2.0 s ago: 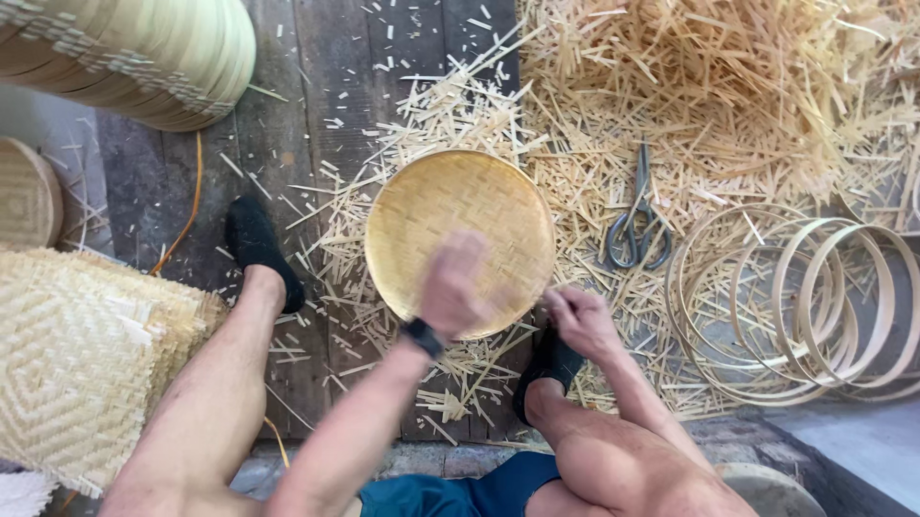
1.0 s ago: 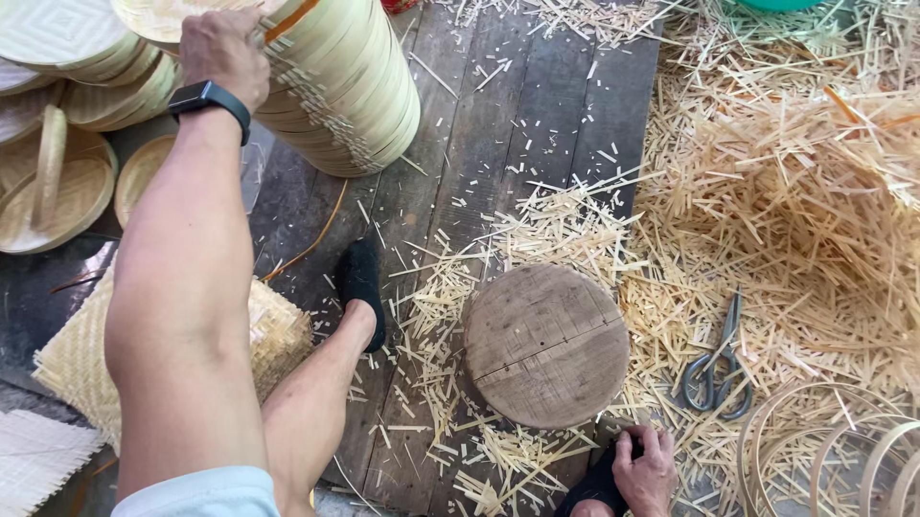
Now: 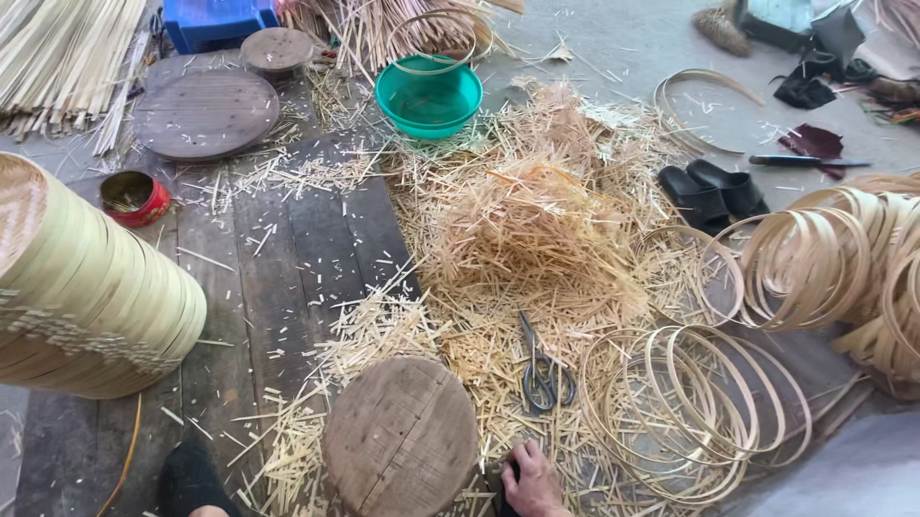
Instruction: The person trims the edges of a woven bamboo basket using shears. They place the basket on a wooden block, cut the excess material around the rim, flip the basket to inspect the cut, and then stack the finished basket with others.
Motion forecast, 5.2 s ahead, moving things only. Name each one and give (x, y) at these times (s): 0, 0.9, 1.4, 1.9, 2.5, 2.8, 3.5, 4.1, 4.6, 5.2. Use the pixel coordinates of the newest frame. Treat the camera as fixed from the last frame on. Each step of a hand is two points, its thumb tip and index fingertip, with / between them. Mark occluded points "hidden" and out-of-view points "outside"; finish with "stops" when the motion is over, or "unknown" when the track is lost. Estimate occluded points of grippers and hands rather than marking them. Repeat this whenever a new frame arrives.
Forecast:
woven bamboo mat: hidden hidden (368, 427) (397, 433) (396, 431) (393, 429) (400, 435) stops
bamboo hoop: (712, 391) (712, 391) (712, 391) (712, 391) (712, 391) (712, 391) (712, 391) (739, 370) (647, 278) (450, 367)
left hand: (155, 432)/(156, 414) (261, 467)/(258, 458) (293, 468)/(288, 460) (319, 467)/(314, 461) (331, 471)/(318, 475) (326, 470)/(311, 477) (326, 476)/(317, 477) (338, 478)/(328, 477) (357, 390)/(328, 383) (311, 392)/(335, 408)
right hand: (507, 466)/(512, 442) (505, 459)/(512, 451) (513, 377)/(484, 396) (469, 408)/(471, 405) (439, 422)/(447, 385) (404, 477)/(392, 432) (408, 483)/(393, 436) (717, 403)/(744, 394) (705, 363)/(694, 362) (517, 295)/(506, 322)

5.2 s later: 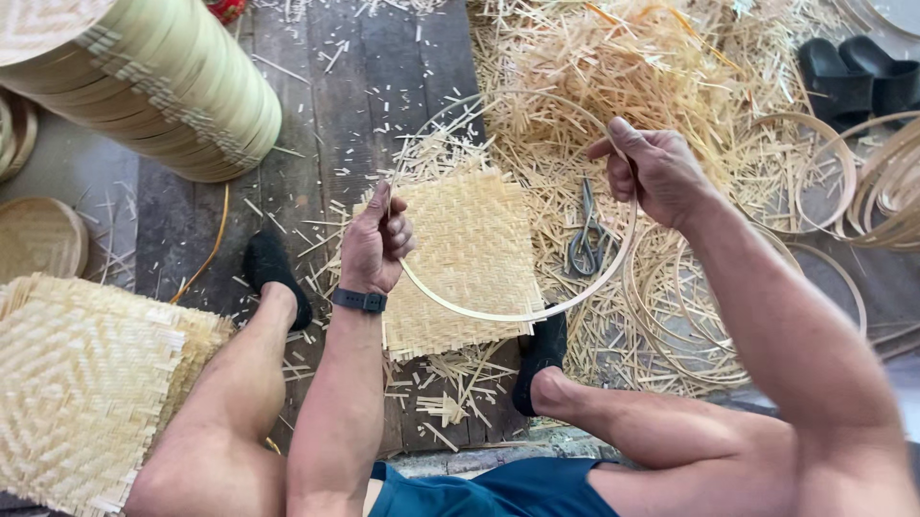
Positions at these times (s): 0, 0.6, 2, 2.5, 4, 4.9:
bamboo hoop: (510, 204) (438, 146) (470, 192) (473, 236) (450, 249) (456, 254)
left hand: (379, 187)/(399, 209) (294, 145)/(322, 160) (336, 161)/(366, 196) (351, 164)/(353, 203) (373, 262)/(365, 228) (382, 260)/(374, 253)
right hand: (621, 119)/(595, 151) (511, 242)/(510, 222) (621, 119)/(590, 119) (603, 156)/(567, 166) (514, 234)/(526, 236) (525, 240)/(529, 229)

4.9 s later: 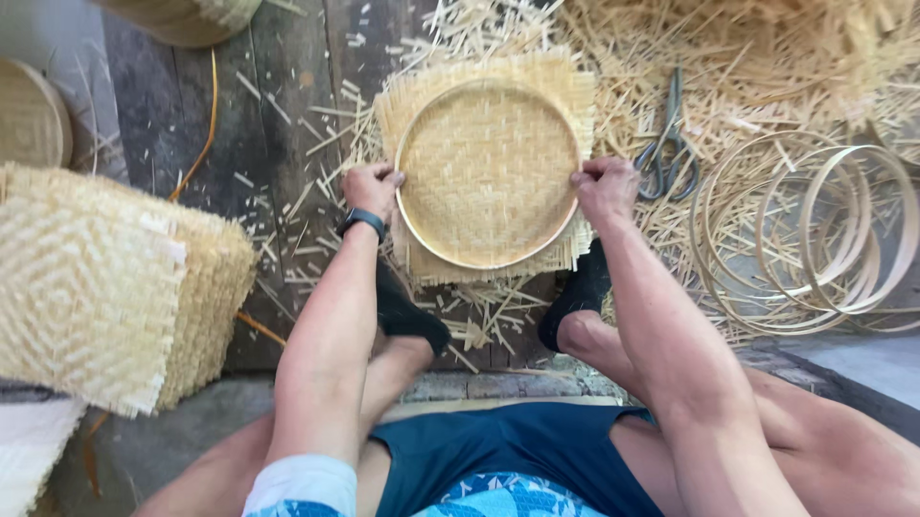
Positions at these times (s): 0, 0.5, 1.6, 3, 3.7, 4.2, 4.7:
woven bamboo mat: (486, 172) (498, 182) (502, 218) (494, 202) (491, 192) (498, 184) (493, 152)
bamboo hoop: (487, 172) (500, 188) (513, 202) (503, 193) (492, 193) (499, 185) (499, 153)
left hand: (401, 174)/(393, 165) (422, 176)/(409, 169) (511, 96)/(515, 86) (422, 98)/(405, 99) (408, 136)/(390, 151) (416, 155)/(417, 171) (363, 123)/(372, 118)
right hand: (578, 175)/(585, 162) (591, 191)/(597, 181) (519, 167)/(507, 139) (453, 90)/(492, 111) (521, 134)/(534, 106) (608, 202)/(624, 191) (671, 131)/(632, 123)

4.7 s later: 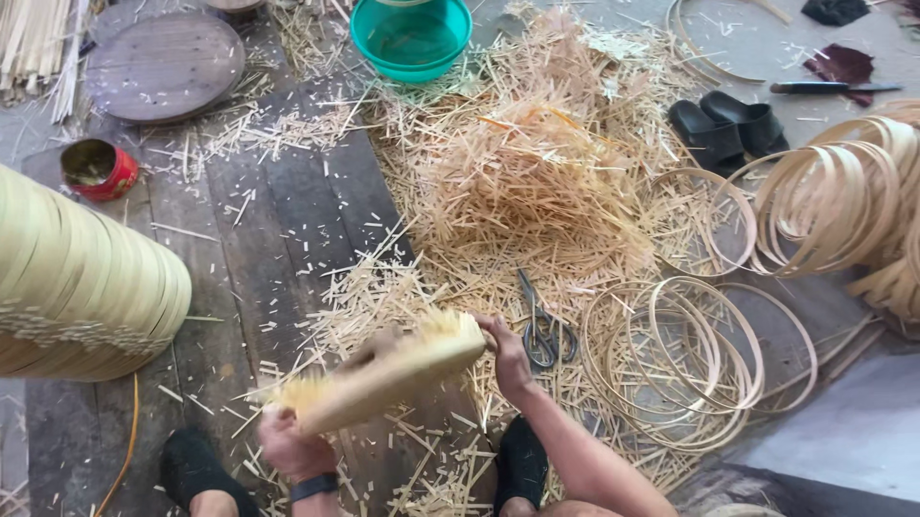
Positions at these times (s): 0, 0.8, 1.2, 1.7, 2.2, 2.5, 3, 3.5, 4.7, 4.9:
woven bamboo mat: (388, 381) (349, 351) (369, 351) (434, 325) (344, 357) (338, 357) (340, 349) (353, 348) (416, 340) (415, 342)
bamboo hoop: (391, 381) (408, 404) (416, 412) (415, 410) (410, 402) (406, 404) (402, 401) (399, 413) (397, 421) (397, 424)
round wooden block: (377, 349) (406, 405) (417, 410) (414, 410) (409, 402) (404, 404) (402, 401) (399, 412) (397, 420) (397, 422)
metal shears: (540, 320) (540, 320) (540, 320) (530, 349) (516, 391) (512, 380) (506, 367) (476, 358) (489, 360) (454, 360)
left hand: (275, 403)/(285, 393) (402, 430)/(345, 416) (418, 408)/(366, 398) (461, 417)/(426, 368) (452, 417)/(434, 365) (448, 424)/(432, 370) (438, 435)/(431, 380) (424, 454)/(433, 398) (441, 464)/(413, 399) (440, 466)/(413, 400)
right hand: (500, 319)/(477, 321) (411, 391)/(392, 353) (490, 348)/(491, 335) (532, 377)/(533, 371) (518, 405)/(529, 380) (520, 398)/(532, 383) (510, 375)/(527, 360) (484, 376)/(499, 346) (501, 368)/(516, 365) (465, 364)/(477, 349)

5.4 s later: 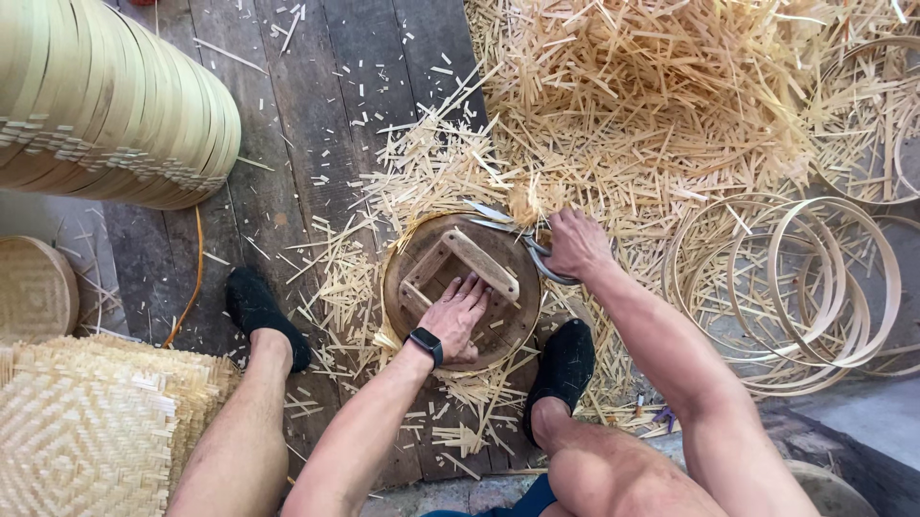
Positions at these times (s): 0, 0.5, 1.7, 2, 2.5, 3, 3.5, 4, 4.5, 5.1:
woven bamboo mat: (424, 218) (432, 214) (402, 221) (428, 209) (461, 211) (478, 215) (465, 211) (473, 222) (471, 226) hidden
metal shears: (523, 233) (523, 231) (525, 237) (549, 245) (552, 245) (548, 246) (550, 243) (532, 241) (535, 246) (599, 221)
left hand: (469, 357)/(484, 288) (513, 300)/(461, 247) (516, 297)/(454, 268) (505, 316)/(459, 263) (494, 341)/(471, 279) (480, 361)/(478, 290) (459, 362)/(483, 303) (450, 348)/(482, 313) (444, 349)/(473, 323) (445, 256)/(446, 244)
right hand: (544, 248)/(561, 219) (546, 250)/(564, 228) (545, 260)/(562, 224) (565, 256)/(581, 245) (559, 254)/(577, 235) (555, 260)/(573, 231) (569, 247)/(571, 229) (553, 266)/(560, 230) (564, 254)/(566, 234) (602, 250)/(638, 227)

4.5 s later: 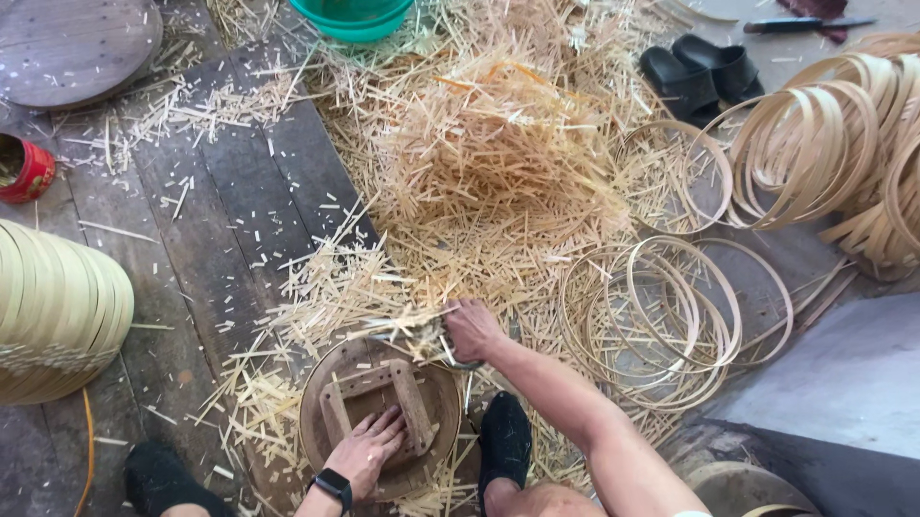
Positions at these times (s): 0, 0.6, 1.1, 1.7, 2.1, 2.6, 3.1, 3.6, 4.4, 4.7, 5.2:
woven bamboo mat: (374, 340) hidden hidden hidden hidden hidden hidden (340, 368) (315, 400) (336, 391) (308, 328)
bamboo hoop: (379, 419) (365, 417) (374, 417) (371, 412) (363, 423) (362, 392) (358, 389) (329, 376) (311, 401) (324, 394) (290, 336)
round wooden block: (379, 418) (366, 420) (376, 419) (369, 415) (361, 427) (359, 395) (353, 392) (357, 400) (403, 396) (390, 410) (366, 434)
metal shears: (443, 339) (488, 300) stops
left hand: (378, 474)/(401, 435) (352, 377)/(350, 366) (392, 341)/(383, 341) (307, 388)/(302, 384) (298, 410)/(290, 411) (319, 459)/(312, 467) (342, 461)/(340, 468) (295, 449)/(286, 414) (200, 414)/(215, 416) (312, 379)/(280, 364) (274, 429)/(278, 409)
right hand: (465, 339)/(462, 321) (496, 326)/(518, 297) (439, 381)/(444, 383) (435, 356)/(444, 343) (441, 394)/(448, 382) (436, 380)/(437, 369) (430, 387)/(434, 377) (409, 338)/(381, 350) (447, 363)/(416, 381) (474, 388)/(465, 391) (464, 402)/(463, 406)

